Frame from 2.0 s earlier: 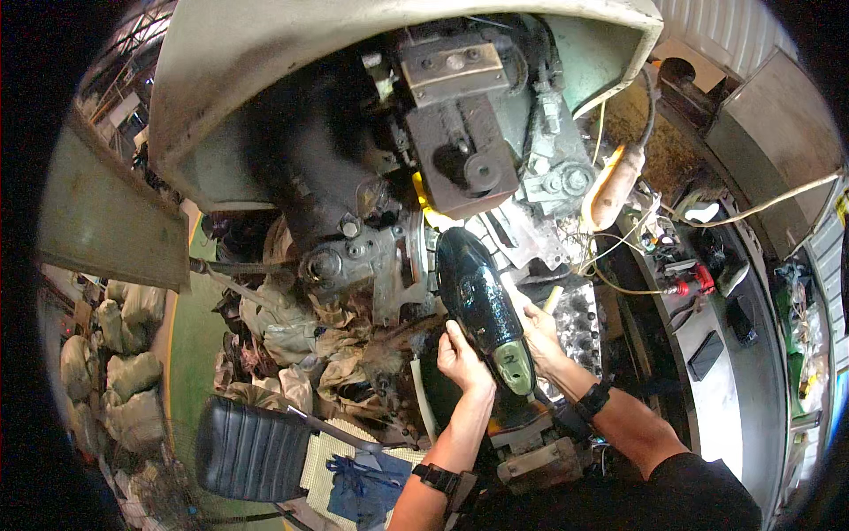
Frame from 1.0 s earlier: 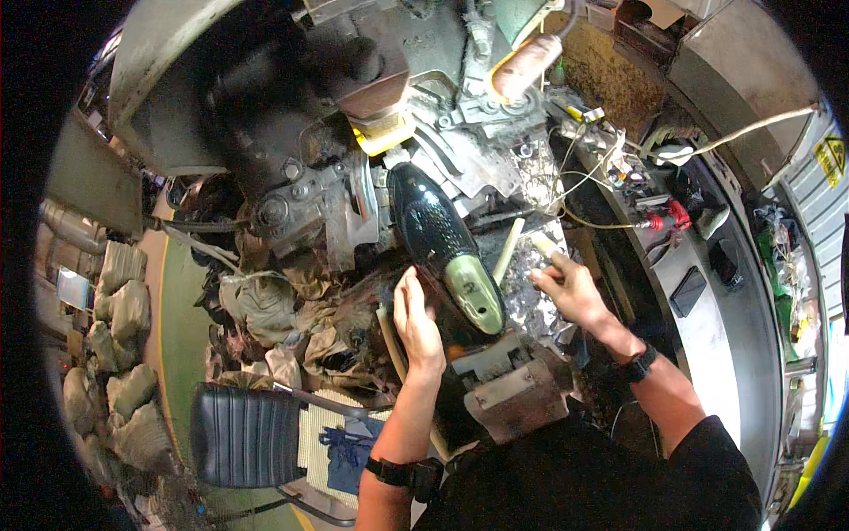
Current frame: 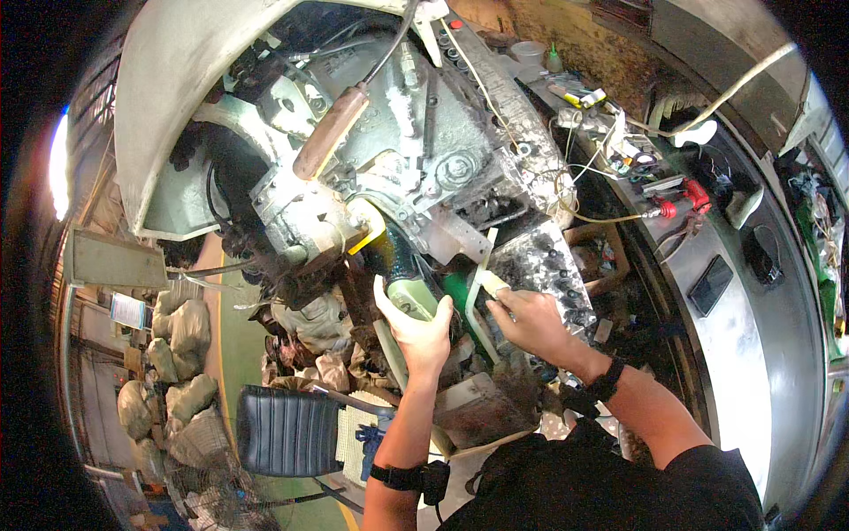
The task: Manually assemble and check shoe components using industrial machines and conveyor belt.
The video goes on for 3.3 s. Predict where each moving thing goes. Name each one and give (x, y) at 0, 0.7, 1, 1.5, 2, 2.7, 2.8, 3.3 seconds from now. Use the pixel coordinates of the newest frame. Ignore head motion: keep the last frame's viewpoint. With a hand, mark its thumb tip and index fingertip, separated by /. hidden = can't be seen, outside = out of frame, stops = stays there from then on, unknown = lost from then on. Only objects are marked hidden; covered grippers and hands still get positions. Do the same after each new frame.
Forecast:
black shoe on green last: (402, 269) (400, 271) (401, 269) (401, 270) (410, 278) (404, 282) (400, 278) (437, 393)
left hand: (451, 299)/(381, 276) (451, 301)/(380, 279) (449, 301)/(379, 278) (449, 301)/(380, 278) (421, 295)/(389, 272) (393, 310)/(396, 287) (386, 307)/(388, 287) (386, 403)/(392, 314)
right hand: (493, 306)/(499, 299) (494, 306)/(502, 303) (494, 305)/(503, 303) (496, 305)/(505, 304) (498, 299)/(502, 289) (422, 338)/(434, 268) (420, 334)/(434, 265) (574, 385)/(515, 385)

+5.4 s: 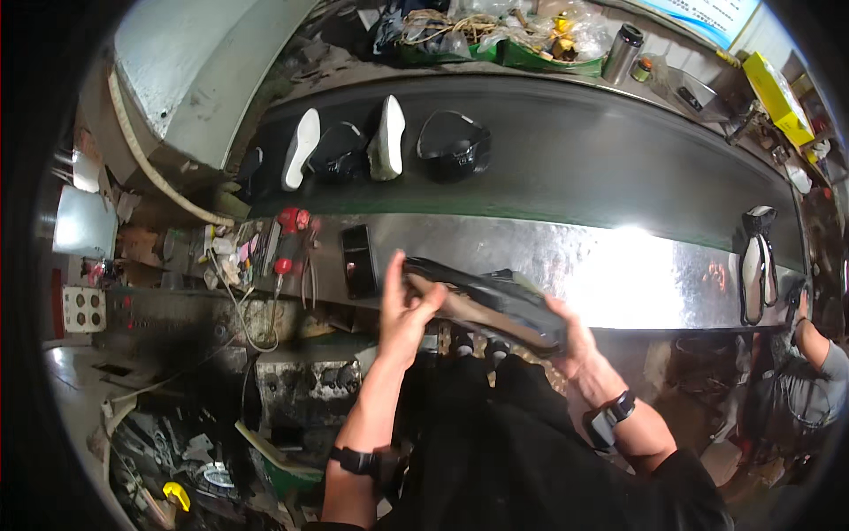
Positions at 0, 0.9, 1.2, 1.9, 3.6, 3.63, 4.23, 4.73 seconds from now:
black shoe on green last: (483, 305) (704, 263) (704, 263) (704, 263) (704, 263) (704, 263) (704, 263) hidden
black patent shoe upper: (454, 146) (454, 146) (481, 146) (542, 300) (493, 303) (492, 300) (473, 300) (333, 402)
green shoe last with white insole: (386, 138) (386, 138) (386, 138) (413, 141) (508, 345) (508, 343) (498, 354) (385, 449)
left hand: (444, 293)/(406, 256) (380, 258)/(342, 236) (406, 295)/(358, 265) (439, 172)/(401, 153) (472, 250)/(452, 245) (482, 257)/(455, 245) (446, 249)/(433, 257) (258, 397)/(257, 400)
right hand: (556, 294)/(530, 297) (518, 194)/(550, 188) (505, 153)/(529, 153) (586, 340)/(585, 327) (503, 366)/(525, 322) (503, 368)/(524, 325) (505, 332)/(519, 281) (325, 408)/(319, 383)

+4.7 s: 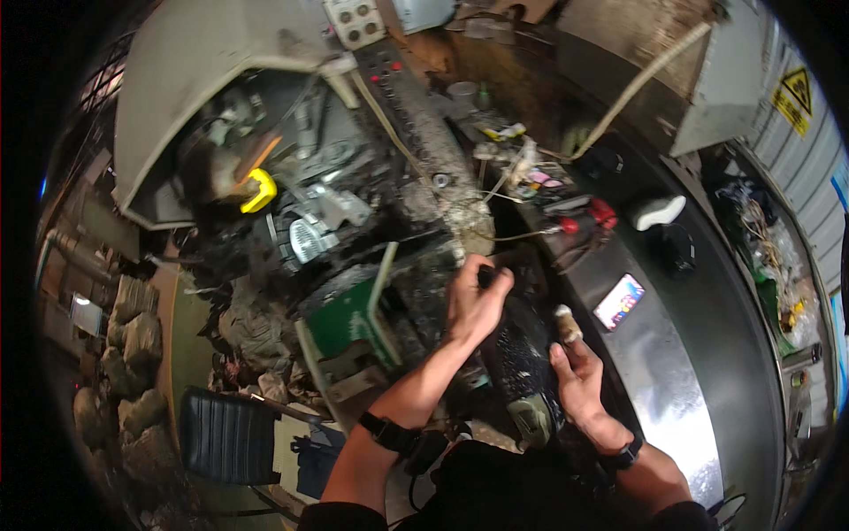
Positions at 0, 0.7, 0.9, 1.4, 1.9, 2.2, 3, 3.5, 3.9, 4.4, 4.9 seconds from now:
black patent shoe upper: (513, 342) (324, 258) (328, 252) (339, 264) (342, 266) (340, 267) (310, 260) (308, 268) stops
green shoe last with white insole: (529, 417) (314, 309) (313, 297) (320, 306) (329, 313) (321, 318) (293, 294) (301, 293) stops
left hand: (503, 273)/(487, 271) (286, 278)/(307, 270) (290, 272)/(310, 268) (304, 283)/(315, 292) (310, 288)/(326, 285) (306, 290)/(323, 287) (345, 300)/(285, 278) (339, 301)/(284, 278) stops
right hand: (550, 347)/(554, 326) (340, 261)/(342, 260) (341, 252)/(340, 256) (350, 260)/(359, 251) (359, 263)/(361, 264) (355, 267)/(356, 268) (393, 299)/(402, 291) (386, 298)/(392, 290) (386, 296)/(389, 288) (386, 295)/(381, 276) (389, 294)/(383, 274)

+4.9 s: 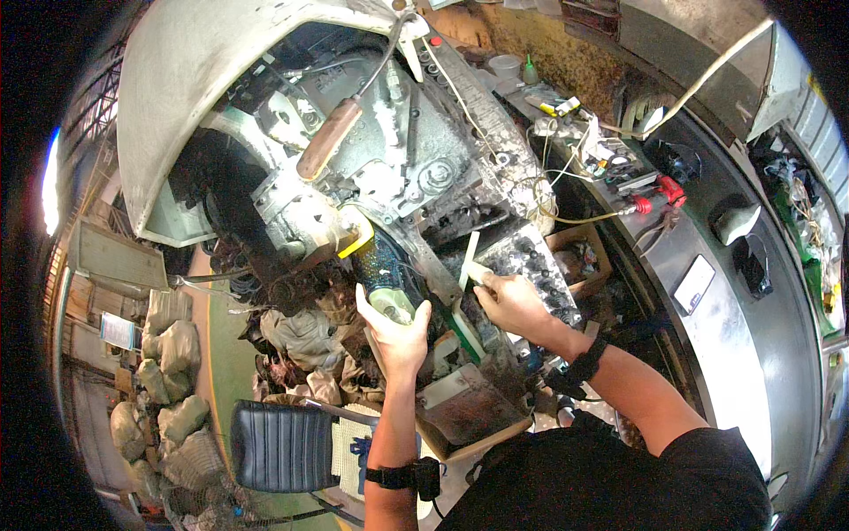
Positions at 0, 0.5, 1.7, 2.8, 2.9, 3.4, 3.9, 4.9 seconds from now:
black patent shoe upper: (382, 265) (384, 263) (380, 267) (539, 375) (564, 377) (715, 382) (756, 354) (723, 368)
green shoe last with white insole: (391, 305) (395, 303) (398, 307) (538, 378) (561, 376) (706, 382) (756, 413) (740, 388)
left hand: (424, 305)/(358, 285) (429, 305)/(359, 283) (364, 314)/(375, 300) (501, 342)/(546, 313) (525, 330)/(574, 304) (708, 297)/(735, 301) (778, 296)/(774, 303) (709, 313)/(688, 303)
right hand: (482, 291)/(473, 269) (486, 288)/(484, 274) (401, 340)/(411, 288) (573, 450)/(599, 377) (576, 452)/(607, 381) (733, 434)/(701, 382) (717, 424)/(756, 398) (747, 396)/(750, 393)

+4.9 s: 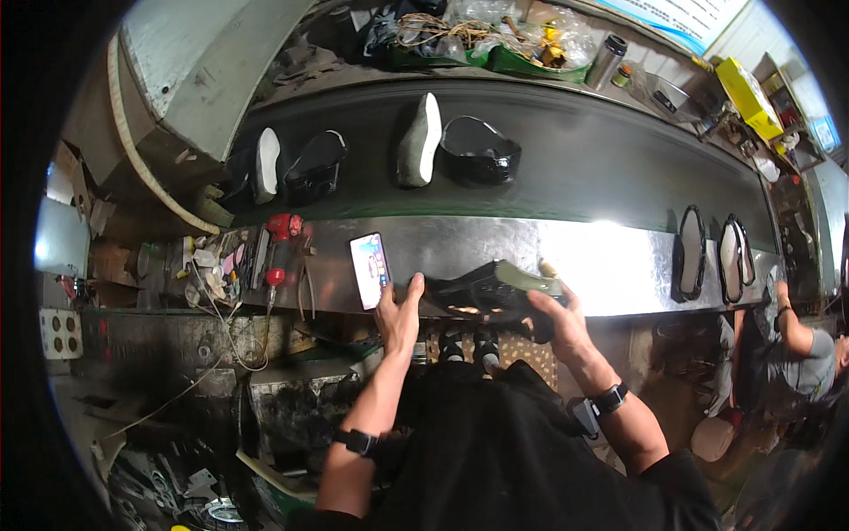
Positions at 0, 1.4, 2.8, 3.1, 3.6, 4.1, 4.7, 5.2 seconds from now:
black patent shoe upper: (480, 295) (527, 245) (520, 252) (526, 248) (534, 249) (523, 248) (512, 245) (515, 242)
green shoe last with white insole: (524, 280) (527, 257) (523, 263) (529, 255) (531, 239) (527, 257) (521, 255) (520, 257)
metal lasting pincers: (306, 285) (555, 297) (489, 316) (472, 333) (475, 334) (513, 332) (496, 323) (495, 320)
left hand: (410, 276)/(393, 281) (470, 285)/(462, 271) (497, 267)/(496, 257) (505, 275)/(505, 268) (529, 286)/(516, 283) (519, 279)/(495, 275) (509, 286)/(477, 259) (525, 254)/(477, 231)
right hand: (532, 296)/(543, 266) (543, 310)/(538, 291) (521, 324)/(528, 321) (488, 331)/(494, 325) (497, 331)/(492, 325) (533, 346)/(539, 333) (522, 335)/(535, 320) (530, 330)/(537, 319)

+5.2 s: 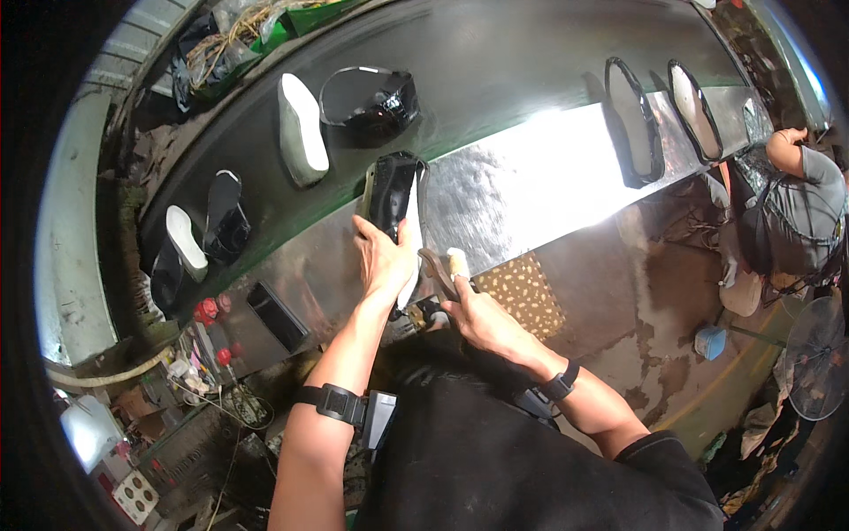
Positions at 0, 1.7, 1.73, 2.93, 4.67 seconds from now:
black patent shoe upper: (394, 210) (399, 217) (396, 215) (330, 326) (365, 286)
green shoe last with white insole: (407, 223) (412, 231) (409, 232) (390, 434) (370, 280)
metal lasting pincers: (440, 277) (469, 281) (478, 275) (403, 297) (417, 273)
left hand: (407, 221)/(350, 219) (399, 232)/(367, 222) (407, 241)/(371, 226) (314, 346)/(263, 262) (364, 272)/(353, 273)
right hand: (448, 306)/(456, 285) (456, 314)/(466, 293) (460, 306)/(474, 281) (402, 375)/(381, 299) (427, 295)/(432, 284)

